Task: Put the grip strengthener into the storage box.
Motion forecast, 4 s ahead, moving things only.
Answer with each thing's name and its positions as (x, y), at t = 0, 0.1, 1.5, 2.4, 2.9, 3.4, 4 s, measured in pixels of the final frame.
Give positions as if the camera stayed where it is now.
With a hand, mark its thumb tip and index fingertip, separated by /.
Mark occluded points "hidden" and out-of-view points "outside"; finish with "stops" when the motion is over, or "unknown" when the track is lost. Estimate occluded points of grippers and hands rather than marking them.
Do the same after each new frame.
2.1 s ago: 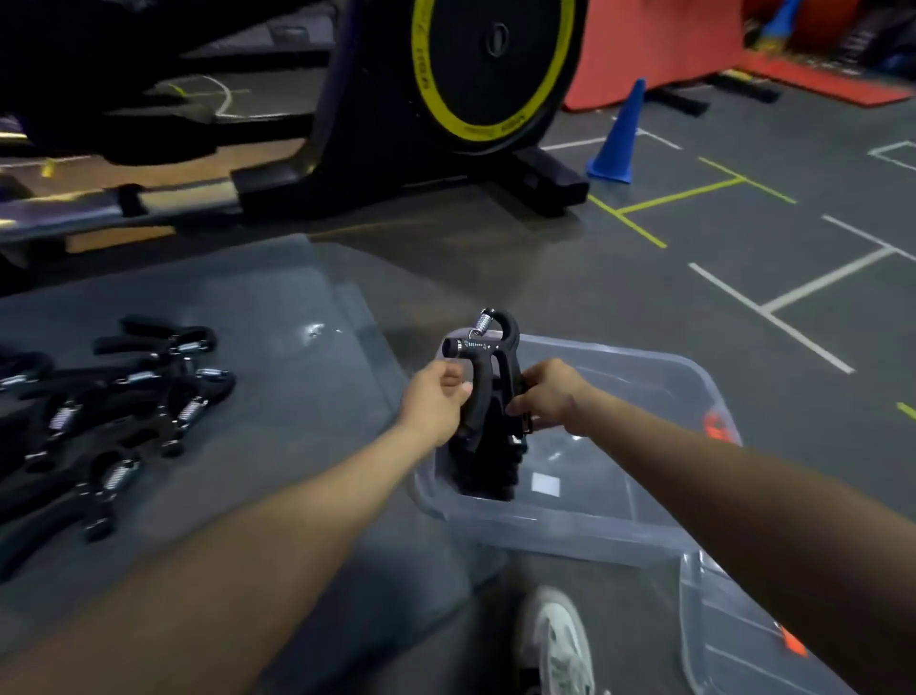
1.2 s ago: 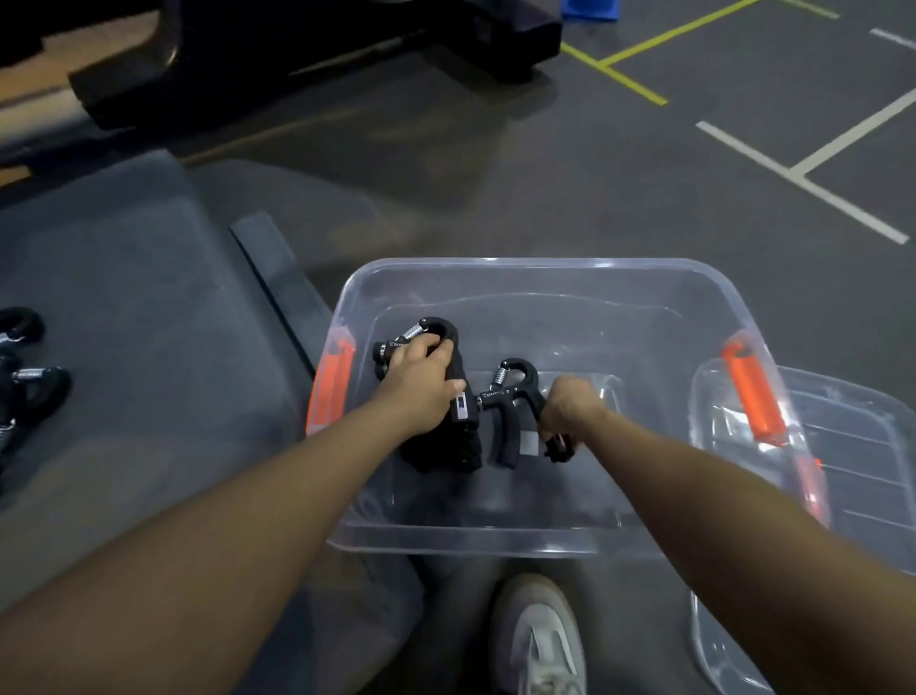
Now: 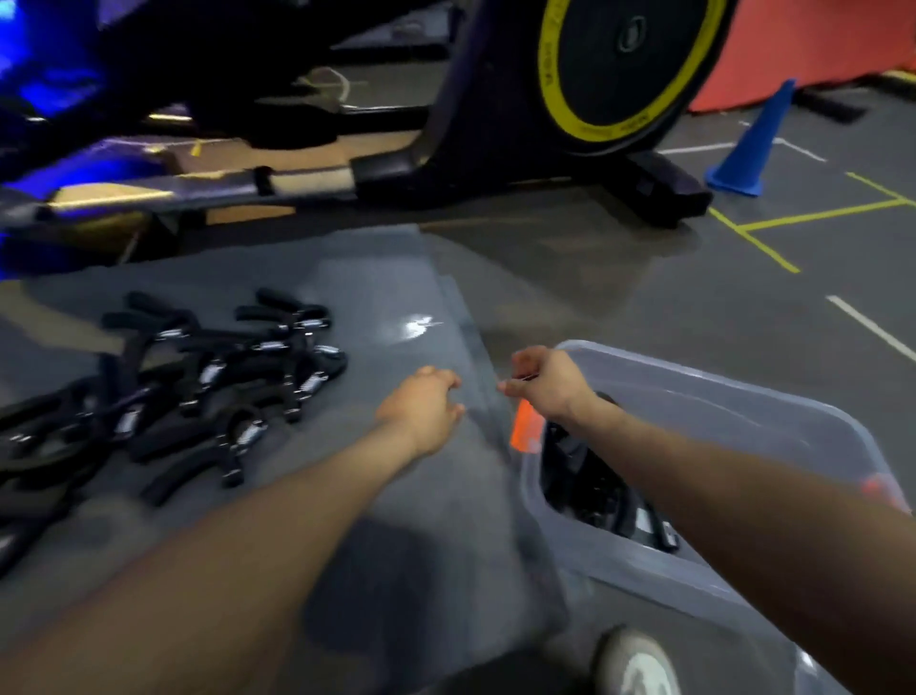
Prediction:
black grip strengthener: (212, 447) (212, 447) (430, 369) (686, 469) (649, 480) (649, 485) (663, 496)
left hand: (460, 404)/(455, 380) (391, 411)/(386, 386) (428, 362)/(442, 367) (660, 450)/(640, 396) (652, 462)/(618, 399) (653, 463)/(620, 400) (579, 399)/(569, 374)
right hand: (497, 387)/(512, 364) (428, 394)/(444, 370) (446, 402)/(445, 376) (701, 500)/(709, 496) (669, 510)/(672, 504) (659, 513)/(678, 509) (608, 405)/(619, 386)

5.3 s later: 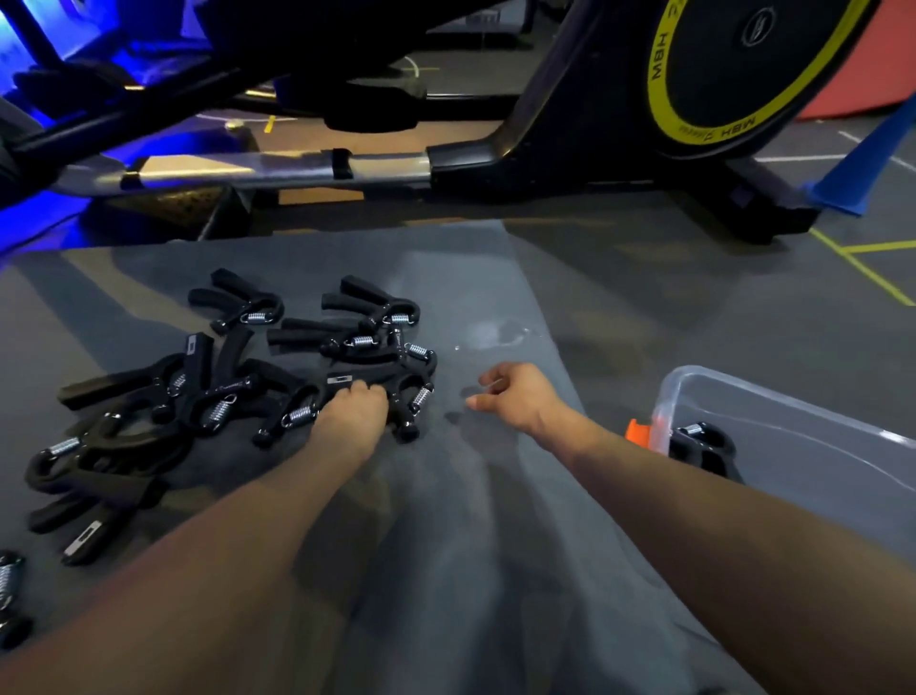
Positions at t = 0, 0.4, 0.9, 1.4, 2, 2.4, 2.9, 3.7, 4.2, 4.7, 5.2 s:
black grip strengthener: (396, 403) (558, 371) (816, 419) (822, 514) (774, 524) (771, 527) (760, 541) stops
black grip strengthener: (282, 401) (282, 401) (282, 401) (282, 401) (282, 401) (282, 401) (282, 401) (282, 401) (265, 409) (267, 404) (527, 388)
left hand: (369, 411)/(371, 395) (545, 382)/(538, 378) (812, 416)/(810, 418) (768, 483)/(759, 438) (756, 502)/(733, 434) (757, 504)/(732, 436) (767, 487)/(739, 448) (453, 409)/(436, 377) (300, 456)/(290, 416) (308, 433)/(298, 418) (497, 333)/(486, 324)
right hand: (467, 400)/(480, 384) (575, 400)/(584, 383) (823, 478)/(859, 483) (847, 562)/(870, 559) (799, 566)/(812, 568) (795, 563)/(821, 570) (807, 509)/(809, 490) (510, 375)/(519, 352) (368, 426)/(382, 404) (391, 428)/(401, 409) (514, 413)/(522, 344)

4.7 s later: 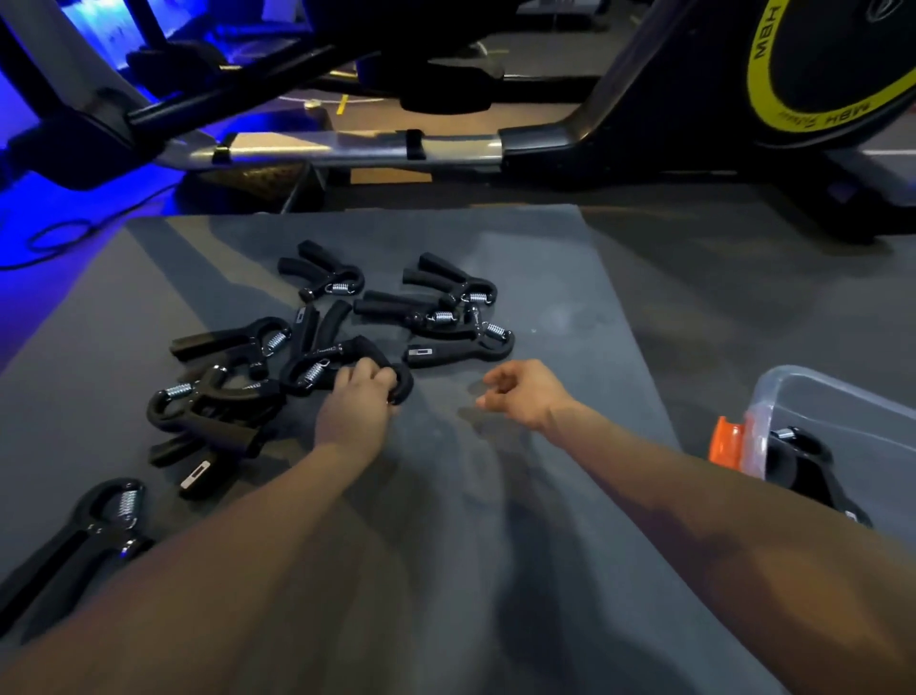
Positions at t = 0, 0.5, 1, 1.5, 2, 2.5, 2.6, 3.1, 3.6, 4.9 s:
black grip strengthener: (369, 367) (633, 357) outside outside (888, 547) (875, 576) stops
black grip strengthener: (467, 342) (467, 342) (467, 342) (467, 342) (467, 342) (467, 342) (467, 342) (467, 342) (480, 343) (749, 367)
left hand: (395, 400)/(385, 386) (617, 309)/(600, 301) outside/(908, 377) (881, 520)/(855, 451) (860, 524)/(825, 458) (817, 437)/(807, 417) (770, 407)/(764, 384) (489, 340)/(482, 311) (454, 367)/(454, 337) (699, 337)/(675, 331)
right hand: (475, 403)/(483, 386) (621, 394)/(628, 326) outside outside outside (874, 464)/(872, 428) (840, 431)/(839, 394) (553, 343)/(557, 306) (505, 362)/(512, 338) (792, 357)/(794, 363)

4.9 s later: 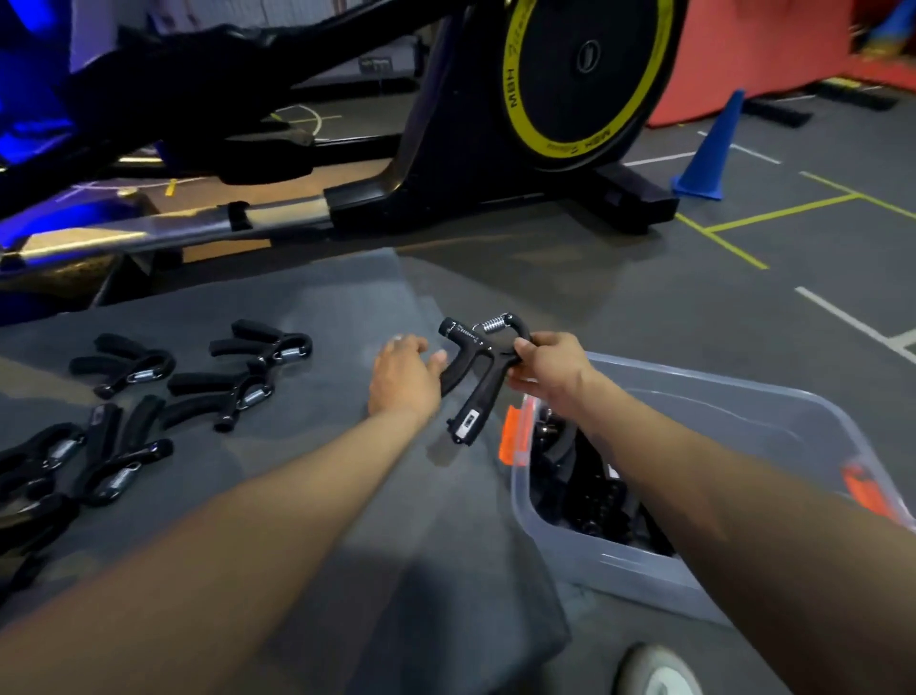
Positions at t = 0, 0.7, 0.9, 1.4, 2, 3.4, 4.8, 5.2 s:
black grip strengthener: (481, 361) (668, 395) (703, 443) (666, 468) (668, 494) stops
black grip strengthener: (222, 396) (222, 396) (222, 396) (222, 396) (222, 396) (232, 396) (645, 396) (662, 455)
left hand: (438, 346)/(428, 345) (633, 408)/(636, 408) (630, 437)/(624, 416) (617, 464)/(594, 420) (578, 412)/(574, 395) (219, 419)/(207, 414) (618, 384)/(597, 362) (615, 465)/(593, 411)
right hand: (516, 344)/(508, 350) (643, 424)/(667, 415) (694, 469)/(706, 460) (674, 479)/(682, 477) (619, 401)/(623, 382) (291, 411)/(303, 391) (677, 430)/(683, 423) (687, 478)/(708, 473)

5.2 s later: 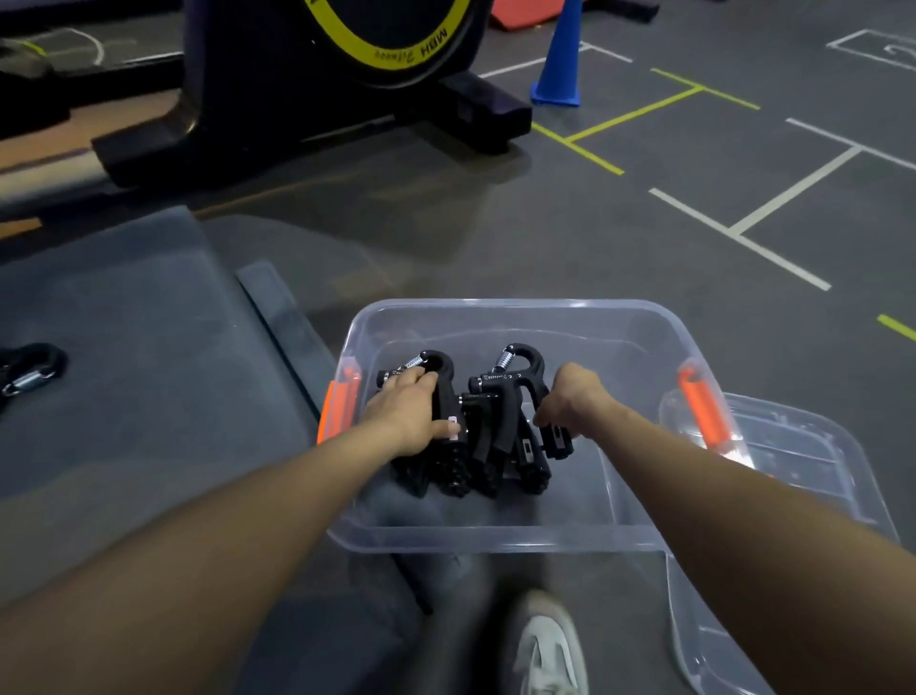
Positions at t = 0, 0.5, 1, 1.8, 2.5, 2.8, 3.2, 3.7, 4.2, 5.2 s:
black grip strengthener: (518, 394) (500, 417) (505, 423) stops
black grip strengthener: (23, 371) (23, 371) (23, 371) (12, 368) (37, 378) (130, 317) (349, 285) (562, 333) (585, 407) (578, 446)
left hand: (457, 423)/(433, 365) (453, 427)/(433, 371) (257, 367)/(256, 340) outside outside outside/(37, 322) (258, 254)/(275, 295) (501, 340)/(482, 339) (540, 442)/(515, 382) (502, 401)/(490, 370)
right hand: (535, 417)/(551, 409) (509, 425)/(526, 420) (326, 355)/(338, 327) (81, 393)/(98, 359) (107, 383)/(123, 354) (153, 346)/(178, 307) (343, 329)/(368, 300) (589, 357)/(595, 353) (626, 403)/(608, 404) (541, 373)/(549, 347)

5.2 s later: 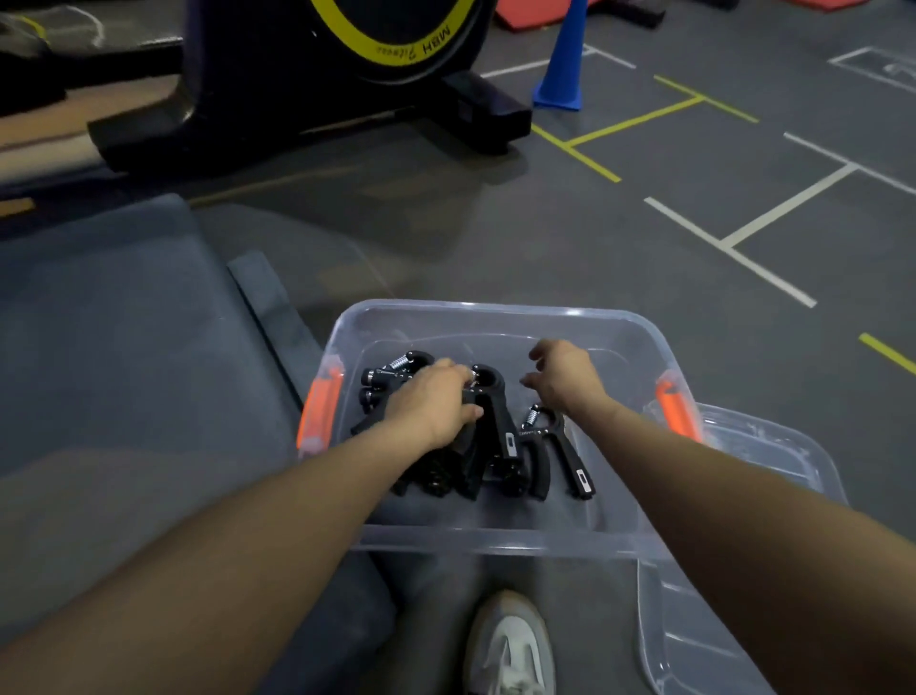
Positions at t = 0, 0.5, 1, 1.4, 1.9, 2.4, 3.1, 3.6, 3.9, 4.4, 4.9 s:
black grip strengthener: outside outside outside outside outside outside (404, 315) (571, 415) (566, 426) (558, 434) (561, 455)
left hand: (481, 405)/(472, 374) outside outside outside outside outside (414, 360)/(401, 352) (509, 421)/(505, 383) (516, 437)/(504, 384) (515, 440)/(502, 383) (470, 406)/(465, 380)
right hand: (522, 379)/(532, 354) outside/(31, 269) outside outside outside outside (445, 394)/(482, 380) (610, 445)/(618, 443) (606, 439)/(599, 438) (577, 449)/(583, 447) (513, 395)/(525, 375)

